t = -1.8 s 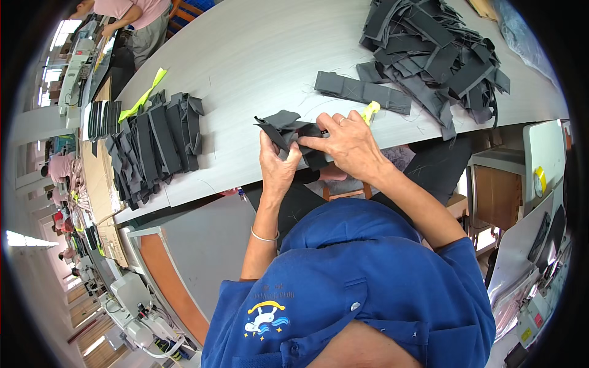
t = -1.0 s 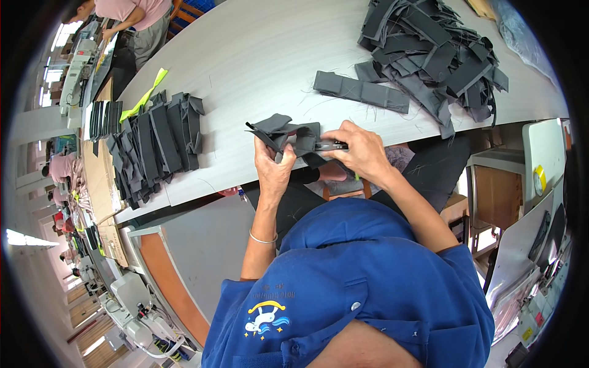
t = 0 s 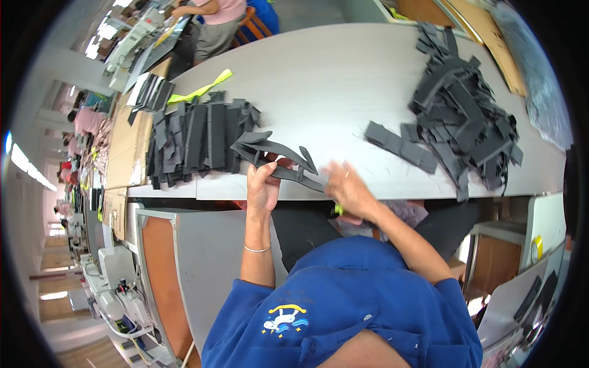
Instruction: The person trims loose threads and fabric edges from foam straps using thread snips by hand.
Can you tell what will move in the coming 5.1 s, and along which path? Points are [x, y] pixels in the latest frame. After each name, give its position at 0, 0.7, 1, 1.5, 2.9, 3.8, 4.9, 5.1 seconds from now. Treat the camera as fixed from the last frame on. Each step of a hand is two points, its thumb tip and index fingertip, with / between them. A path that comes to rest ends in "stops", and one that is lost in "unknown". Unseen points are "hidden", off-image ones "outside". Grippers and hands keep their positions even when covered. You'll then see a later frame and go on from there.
dark gray foam strap: [276, 161] [163, 109] [186, 122] hidden hidden hidden hidden hidden
dark gray foam strap: [400, 147] [396, 145] [392, 144] [357, 156] [335, 143] [341, 159] [330, 150] [331, 152]
dark gray foam strap: hidden hidden hidden [401, 165] [395, 165] [411, 152] stops
thread snips with neon yellow ribbon: [337, 189] [413, 169] [410, 170] [381, 167] [374, 174] [377, 162] [363, 166] [364, 163]
left hand: [272, 164]/[271, 147] [174, 109]/[154, 109] [200, 122]/[183, 115] [349, 153]/[352, 143] [326, 135]/[335, 128] [343, 167]/[343, 138] [332, 165]/[328, 138] [333, 167]/[326, 139]
right hand: [327, 192]/[326, 188] [415, 171]/[407, 151] [405, 170]/[403, 152] [365, 165]/[359, 162] [376, 177]/[378, 174] [373, 166]/[370, 152] [367, 170]/[364, 157] [366, 166]/[365, 157]

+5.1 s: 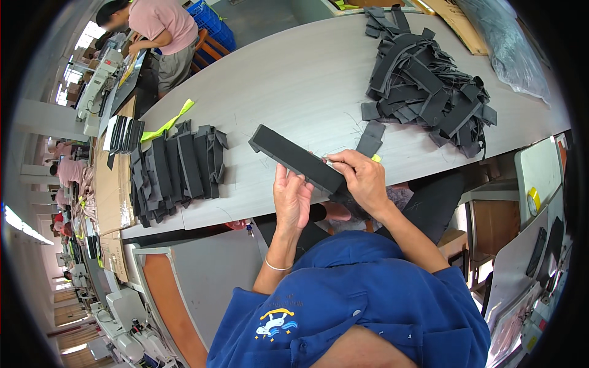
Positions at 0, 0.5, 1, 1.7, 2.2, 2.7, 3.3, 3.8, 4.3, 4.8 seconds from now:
dark gray foam strap: [296, 160] [298, 154] [303, 155] [327, 188] [281, 144] [278, 137] [290, 142] [290, 140] [306, 147] [289, 147]
thread snips with neon yellow ribbon: [331, 163] [336, 165] [323, 174] [363, 142] [359, 133] [333, 149] [322, 154] [325, 162] [315, 159] [327, 179]
left hand: [302, 173]/[290, 148] [301, 166]/[296, 153] [301, 164]/[296, 166] [311, 182]/[323, 172] [235, 166]/[284, 122] [293, 151]/[293, 133] [302, 164]/[306, 142] [308, 166]/[307, 147] [318, 174]/[319, 165] [304, 166]/[302, 146]
right hand: [334, 165]/[331, 157] [336, 169]/[330, 157] [328, 180]/[324, 171] [341, 143]/[341, 128] [339, 128]/[337, 124] [315, 160]/[313, 141] [321, 157]/[315, 146] [326, 163]/[322, 151] [320, 161]/[318, 153] [329, 185]/[323, 173]

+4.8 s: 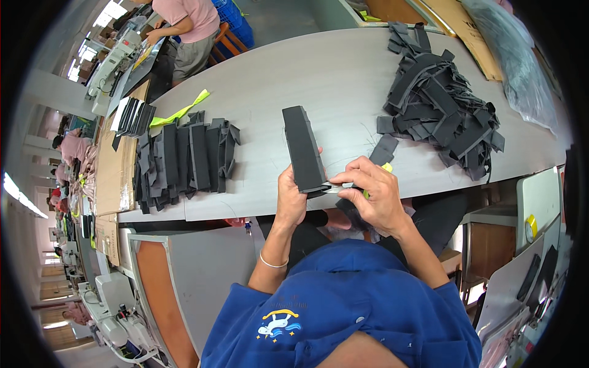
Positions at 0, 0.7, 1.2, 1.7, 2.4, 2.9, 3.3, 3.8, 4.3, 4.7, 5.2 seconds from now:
dark gray foam strap: [305, 150] [301, 153] [307, 162] [336, 173] [327, 178] [326, 174] [327, 173] [328, 176] [333, 177] [315, 174] [332, 163]
thread snips with neon yellow ribbon: [341, 186] [346, 184] [341, 190] [374, 141] [337, 169] [347, 164] [344, 175] [360, 163] [361, 148] [342, 184] [351, 165]
left hand: [318, 171]/[318, 151] [318, 171]/[316, 154] [320, 172]/[320, 165] [330, 193]/[328, 174] [323, 179]/[324, 166] [318, 178]/[320, 165] [318, 176]/[320, 163] [322, 182]/[322, 175] [328, 188]/[325, 179] [318, 188]/[317, 181] [313, 187]/[311, 183]
right hand: [341, 192]/[337, 180] [345, 188]/[343, 179] [343, 188]/[337, 174] [357, 144]/[355, 151] [344, 170]/[336, 158] [353, 167]/[348, 161] [350, 177]/[345, 170] [361, 164]/[357, 155] [365, 151]/[363, 143] [339, 184]/[335, 172] [337, 167]/[338, 159]

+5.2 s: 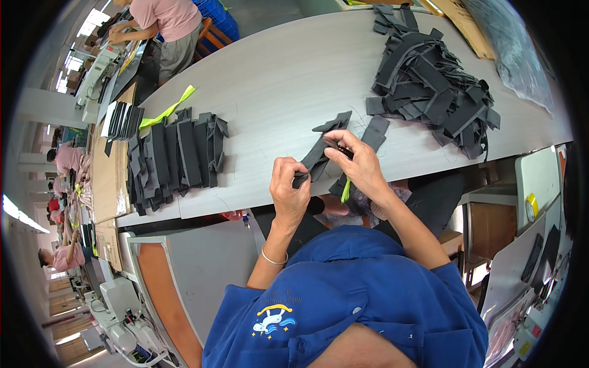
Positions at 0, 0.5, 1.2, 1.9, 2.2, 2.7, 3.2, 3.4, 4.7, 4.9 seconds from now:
dark gray foam strap: [320, 149] [314, 141] [316, 143] [325, 142] [308, 150] [318, 149] [327, 153] [320, 152] [310, 145] [310, 147]
thread snips with neon yellow ribbon: [341, 149] [324, 163] [319, 165] [320, 161] [336, 145] [332, 166] [345, 163] [348, 156] [327, 181] [327, 181]
left hand: [304, 175]/[300, 170] [303, 173]/[299, 175] [305, 179]/[304, 183] [307, 179]/[306, 184] [299, 164]/[292, 158] [303, 167]/[306, 150] [313, 163]/[320, 162] [316, 165]/[318, 161] [312, 159]/[313, 161] [313, 159]/[313, 161]
right hand: [326, 152]/[327, 144] [327, 167]/[325, 160] [319, 166]/[323, 160] [323, 162]/[320, 151] [330, 151]/[330, 134] [324, 171]/[321, 162] [331, 169]/[329, 156] [340, 165]/[341, 152] [331, 185]/[332, 178] [330, 184]/[332, 178]

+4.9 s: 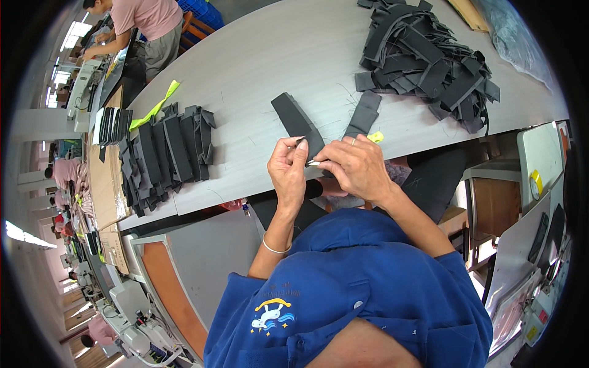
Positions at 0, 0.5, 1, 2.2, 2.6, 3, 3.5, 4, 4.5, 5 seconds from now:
dark gray foam strap: [299, 129] [319, 157] [317, 181] [322, 186] [320, 184] [339, 134] [302, 151] [307, 182] [299, 140] [294, 141]
thread snips with neon yellow ribbon: [319, 164] [348, 131] [332, 136] [315, 139] [319, 153] [363, 97] [361, 134] [335, 188] [332, 190] [337, 171]
left hand: [303, 142]/[303, 144] [296, 142]/[294, 129] [304, 148]/[313, 140] [301, 151]/[322, 139] [294, 148]/[315, 135] [329, 182]/[324, 139] [282, 147]/[309, 150] [295, 158]/[315, 162] [295, 158]/[294, 143] [291, 155]/[295, 142]
right hand: [322, 166]/[324, 160] [330, 138]/[332, 139] [337, 139]/[330, 126] [321, 140]/[314, 130] [319, 162]/[310, 135] [339, 103]/[333, 105] [334, 150]/[321, 145] [330, 187]/[317, 183] [339, 180]/[328, 179] [344, 168]/[331, 162]

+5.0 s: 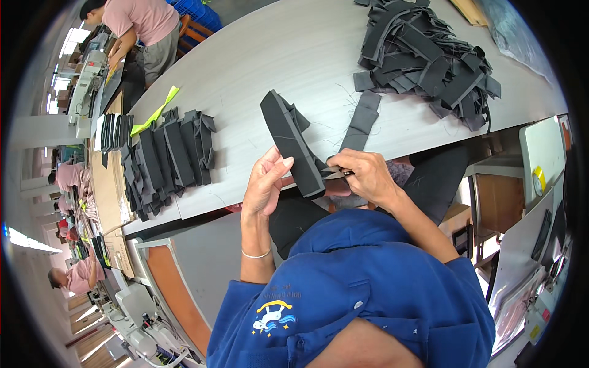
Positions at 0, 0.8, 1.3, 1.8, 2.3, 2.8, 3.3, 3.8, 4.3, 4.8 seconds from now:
dark gray foam strap: [293, 144] [294, 155] [280, 147] [286, 148] [286, 147] [283, 144] [300, 154] [316, 171] [323, 182] [314, 166]
thread snips with neon yellow ribbon: [337, 172] [344, 160] [333, 155] [327, 155] [316, 153] [314, 153] [329, 137] [313, 124] [337, 144] [330, 173]
left hand: [290, 158]/[294, 144] [283, 163]/[282, 155] [296, 164]/[277, 142] [307, 169]/[287, 147] [309, 169]/[286, 144] [304, 160]/[289, 136] [300, 148]/[285, 125] [315, 159]/[289, 126] [302, 160]/[317, 161] [309, 164]/[294, 132]
right hand: [344, 170]/[331, 164] [355, 161]/[340, 154] [336, 160]/[332, 148] [336, 155]/[332, 151] [320, 157]/[318, 146] [322, 155]/[321, 152] [340, 140]/[331, 131] [323, 123]/[316, 119] [338, 144]/[328, 138] [339, 170]/[333, 164]

